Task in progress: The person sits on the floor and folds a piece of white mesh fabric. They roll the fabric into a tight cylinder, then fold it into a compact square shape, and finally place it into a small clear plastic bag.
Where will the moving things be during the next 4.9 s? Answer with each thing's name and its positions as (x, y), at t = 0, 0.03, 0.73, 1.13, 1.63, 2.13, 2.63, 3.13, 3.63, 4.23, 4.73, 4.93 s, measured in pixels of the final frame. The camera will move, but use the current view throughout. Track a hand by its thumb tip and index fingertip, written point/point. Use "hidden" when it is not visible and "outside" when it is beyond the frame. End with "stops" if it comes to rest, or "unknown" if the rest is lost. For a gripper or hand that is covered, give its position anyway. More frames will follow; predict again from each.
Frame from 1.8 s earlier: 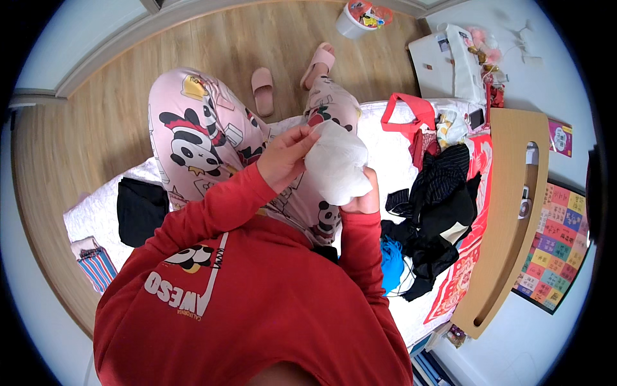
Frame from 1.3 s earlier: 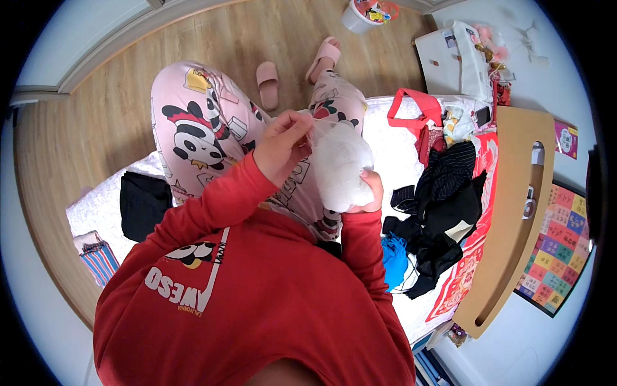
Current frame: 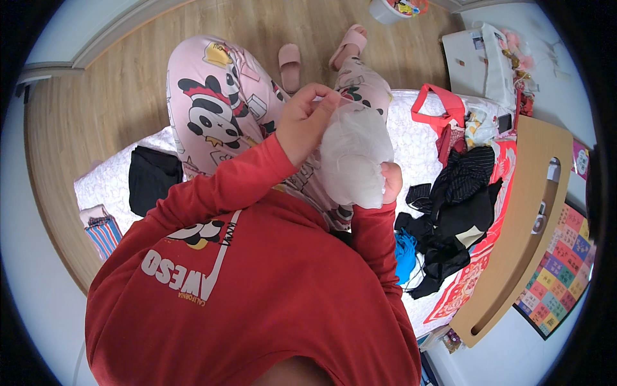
white mesh fabric: (356, 156) (356, 157) (344, 168) (370, 150) (369, 145) (361, 148) (370, 153) (370, 142) (347, 153) (366, 153) (343, 150) (345, 140)
left hand: (336, 98)/(339, 99) (336, 98)/(338, 100) (343, 98)/(342, 101) (345, 125)/(349, 130) (334, 103)/(336, 106) (341, 103)/(342, 105) (347, 114)/(348, 116) (334, 109)/(351, 121) (340, 134)/(339, 135) (340, 125)/(340, 120) (350, 152)/(358, 138) (341, 140)/(355, 131)
right hand: (383, 166)/(357, 130) (384, 166)/(356, 130) (358, 158)/(341, 144) (382, 144)/(377, 125) (396, 141)/(380, 121) (373, 142)/(359, 126) (373, 144)/(364, 127) (398, 141)/(385, 130) (343, 166)/(342, 146) (379, 142)/(372, 136) (371, 153)/(367, 141) (372, 158)/(376, 143)

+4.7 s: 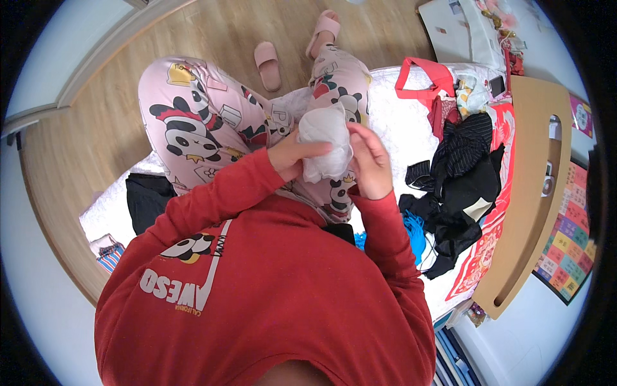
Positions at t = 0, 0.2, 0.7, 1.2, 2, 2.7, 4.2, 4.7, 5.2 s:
white mesh fabric: (324, 143) (322, 133) (335, 127) (329, 124) (338, 147) (342, 137) (357, 133) (402, 95) (354, 124)
left hand: (329, 144)/(338, 127) (316, 133)/(332, 121) (324, 141)/(332, 110) (322, 145)/(320, 104) (329, 176)/(338, 114) (336, 141)/(333, 119) (337, 145)/(326, 103) (318, 119)/(324, 104) (347, 96)/(366, 108)
right hand: (354, 141)/(348, 129) (354, 146)/(356, 129) (358, 135)/(361, 135) (346, 147)/(349, 146) (365, 169)/(370, 172) (379, 154)/(388, 142) (375, 143)/(368, 121) (404, 123)/(429, 94) (363, 174)/(366, 135)

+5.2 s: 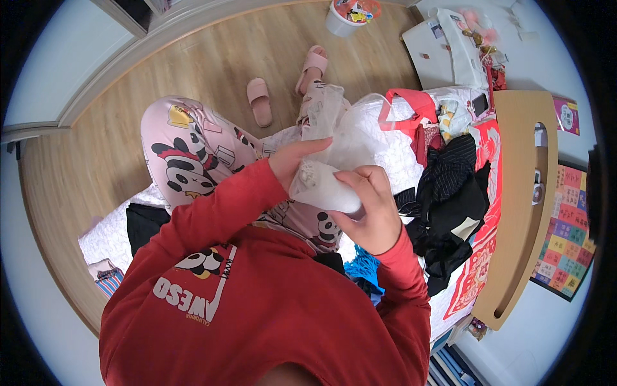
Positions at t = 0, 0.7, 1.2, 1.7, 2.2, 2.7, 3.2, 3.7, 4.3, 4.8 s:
white mesh fabric: (335, 164) (336, 140) (340, 143) (333, 164) (328, 178) (323, 171) (333, 157) (344, 153) (337, 153) (345, 150)
left hand: (328, 139)/(347, 148) (349, 115)/(349, 105) (317, 161)/(317, 136) (305, 225)/(315, 198) (299, 246)/(306, 226) (327, 106)/(315, 102) (311, 89)/(326, 86) (347, 86)/(353, 95) (358, 71)/(368, 80) (351, 81)/(349, 76)
right hand: (345, 209)/(345, 175) (337, 190)/(340, 163) (338, 192)/(340, 171) (333, 230)/(334, 211) (322, 246)/(326, 228) (367, 121)/(364, 125) (396, 132)/(397, 120) (423, 126)/(415, 103) (385, 96)/(390, 88) (420, 110)/(422, 93)

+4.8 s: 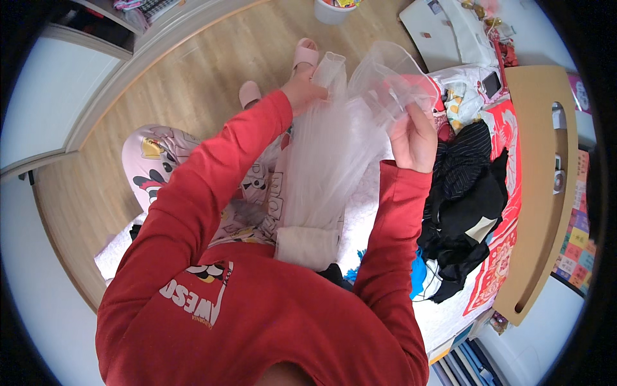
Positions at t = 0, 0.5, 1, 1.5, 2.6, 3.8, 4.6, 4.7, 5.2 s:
white mesh fabric: (328, 159) (327, 184) (326, 178) (330, 171) (322, 177) (334, 160) (335, 157) (331, 159) (326, 161)
left hand: (330, 77)/(330, 71) (352, 129)/(347, 117) (315, 89)/(312, 85) (331, 81)/(353, 69) (328, 144)/(343, 124) (332, 115)/(363, 80) (327, 66)/(339, 69) (325, 70)/(332, 73) (333, 88)/(338, 75)
right hand: (409, 104)/(410, 82) (404, 156)/(408, 136) (417, 175)/(423, 142) (411, 162)/(421, 128) (362, 174)/(371, 156) (389, 131)/(389, 124) (403, 125)/(400, 116) (395, 116)/(392, 107) (377, 115)/(370, 115)

